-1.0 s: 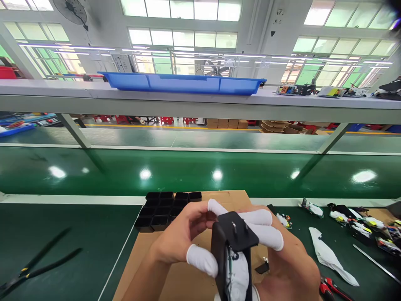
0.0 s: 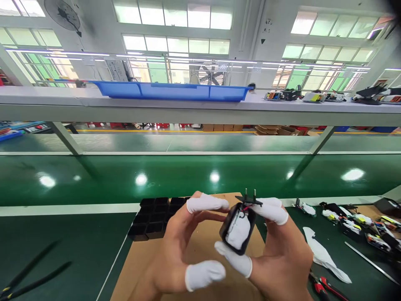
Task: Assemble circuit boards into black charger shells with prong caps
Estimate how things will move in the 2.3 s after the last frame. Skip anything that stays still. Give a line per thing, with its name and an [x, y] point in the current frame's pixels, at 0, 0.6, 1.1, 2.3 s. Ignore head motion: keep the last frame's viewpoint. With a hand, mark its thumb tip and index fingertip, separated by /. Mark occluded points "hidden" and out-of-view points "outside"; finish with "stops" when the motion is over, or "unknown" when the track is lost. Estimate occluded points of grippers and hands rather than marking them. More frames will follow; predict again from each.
black charger shell: [237, 229] [212, 214] [218, 209] hidden
white-coated circuit board with prong cap: [239, 226] [221, 190] [229, 191] hidden
left hand: [225, 270]/[222, 207] [198, 194]/[198, 208] [221, 215]/[212, 203] unknown
right hand: [225, 234]/[246, 210] [222, 227]/[224, 203] [226, 223]/[231, 200] unknown

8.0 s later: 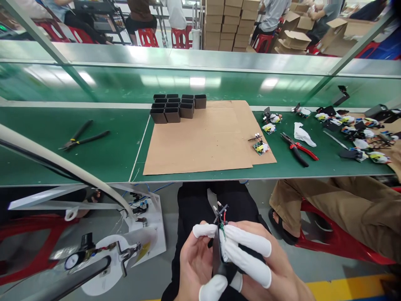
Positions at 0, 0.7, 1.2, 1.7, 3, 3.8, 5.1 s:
black charger shell: [221, 255] [224, 266] [225, 270] [217, 261] [224, 218] [211, 150] [222, 162]
white-coated circuit board with prong cap: [224, 237] [231, 261] [232, 264] [227, 225] hidden [209, 147] [220, 157]
left hand: [218, 284]/[205, 227] [211, 298]/[192, 238] [207, 273]/[207, 231] [193, 246]/[204, 226] [213, 229]/[208, 208] [187, 156]/[182, 147] [192, 155]/[190, 153]
right hand: [235, 263]/[226, 257] [253, 276]/[240, 273] [248, 273]/[238, 269] [233, 266]/[232, 251] [235, 211]/[231, 200] [217, 157]/[211, 147] [217, 164]/[228, 157]

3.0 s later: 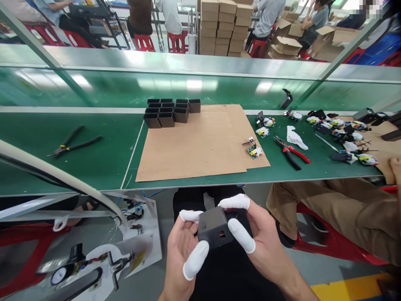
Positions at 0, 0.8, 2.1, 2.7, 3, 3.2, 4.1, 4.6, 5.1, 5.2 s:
black charger shell: [215, 228] [204, 156] [216, 168] [212, 162] [223, 163] [222, 163] [216, 155] [217, 163] [207, 161] [203, 159]
white-coated circuit board with prong cap: hidden [202, 154] [213, 163] [217, 160] [221, 145] [217, 144] [209, 147] [215, 146] [212, 146] [204, 143]
left hand: [203, 241]/[199, 218] [180, 162]/[175, 154] [184, 162]/[183, 160] [184, 162]/[183, 160] [184, 162]/[183, 161] [185, 163]/[184, 161] [185, 162]/[185, 162] [184, 162]/[183, 163] [189, 168]/[185, 157] [192, 171]/[188, 153]
right hand: [227, 220]/[223, 209] [210, 163]/[203, 153] [211, 170]/[221, 163] [217, 168]/[223, 162] [231, 164]/[228, 157] [229, 167]/[227, 158] [216, 164]/[212, 158] [224, 161]/[220, 158] [212, 160]/[216, 156] [205, 159]/[211, 154]

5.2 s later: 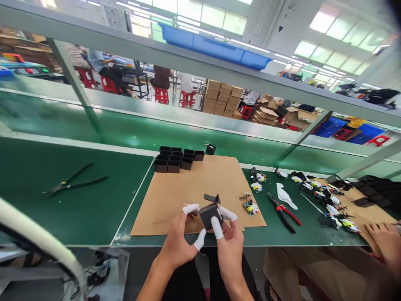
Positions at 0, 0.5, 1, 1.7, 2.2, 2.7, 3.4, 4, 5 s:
black charger shell: [211, 217] [200, 221] [207, 212] [196, 197] [200, 198] [204, 202] [206, 204] [207, 204] [213, 215]
white-coated circuit board with prong cap: [213, 200] [200, 213] [205, 207] [193, 197] [197, 198] [203, 203] [210, 205] [211, 205] [220, 209]
red and black pliers: [282, 212] [282, 212] [282, 212] [282, 212] [284, 207] [291, 215] [237, 219] [235, 217] [240, 224]
left hand: [198, 228]/[198, 209] [201, 228]/[204, 213] [199, 225]/[206, 215] [206, 196]/[197, 193] [206, 200]/[197, 198] [208, 204]/[207, 191] [206, 209]/[212, 191] [205, 209]/[213, 192] [222, 221]/[217, 212]
right hand: [214, 218]/[218, 210] [206, 221]/[201, 216] [217, 212]/[215, 213] [262, 191]/[257, 190] [289, 219]/[287, 218] [301, 223]/[291, 216] [250, 230]/[246, 230] [247, 228]/[244, 229] [243, 223]/[249, 230]

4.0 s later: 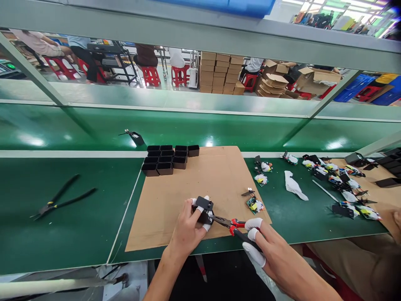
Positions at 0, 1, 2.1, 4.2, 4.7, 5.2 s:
black charger shell: [203, 213] [211, 222] [200, 197] hidden hidden hidden
white-coated circuit board with prong cap: [209, 212] [219, 213] [230, 208] [227, 208] [239, 208] [251, 189]
red and black pliers: [236, 227] [241, 232] [255, 221] [283, 202] stops
circuit board with yellow transformer and prong cap: [254, 203] [254, 203] [254, 203] [162, 186] stops
left hand: [202, 217]/[209, 199] [221, 229]/[215, 220] [209, 197]/[202, 187] unknown
right hand: [249, 243]/[245, 244] [244, 234]/[251, 239] [270, 230]/[266, 234] [160, 206]/[172, 185] [238, 215]/[241, 196] [266, 183]/[253, 176]

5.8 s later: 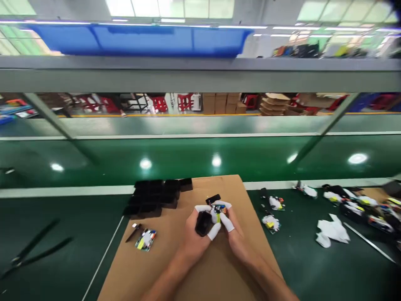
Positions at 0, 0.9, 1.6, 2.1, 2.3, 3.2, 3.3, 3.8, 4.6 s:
black charger shell: [203, 223] [194, 220] [209, 230] [213, 239] [213, 239] [216, 245] stops
white-coated circuit board with prong cap: [217, 212] [214, 214] [231, 213] [245, 232] [245, 234] [233, 252] [233, 252] [231, 250] [231, 249]
left hand: [217, 225]/[210, 213] [212, 221]/[203, 213] [219, 242]/[208, 223] [219, 263]/[214, 228] [219, 263]/[213, 226] [224, 265]/[217, 225] [227, 268]/[218, 227] [229, 271]/[218, 227] [226, 267]/[217, 226]
right hand: [222, 214]/[216, 203] [215, 226]/[215, 212] [231, 217]/[226, 211] [244, 250]/[244, 216] [243, 253]/[245, 218] [228, 275]/[232, 230] [227, 274]/[230, 231] [225, 273]/[228, 231] [224, 266]/[228, 230]

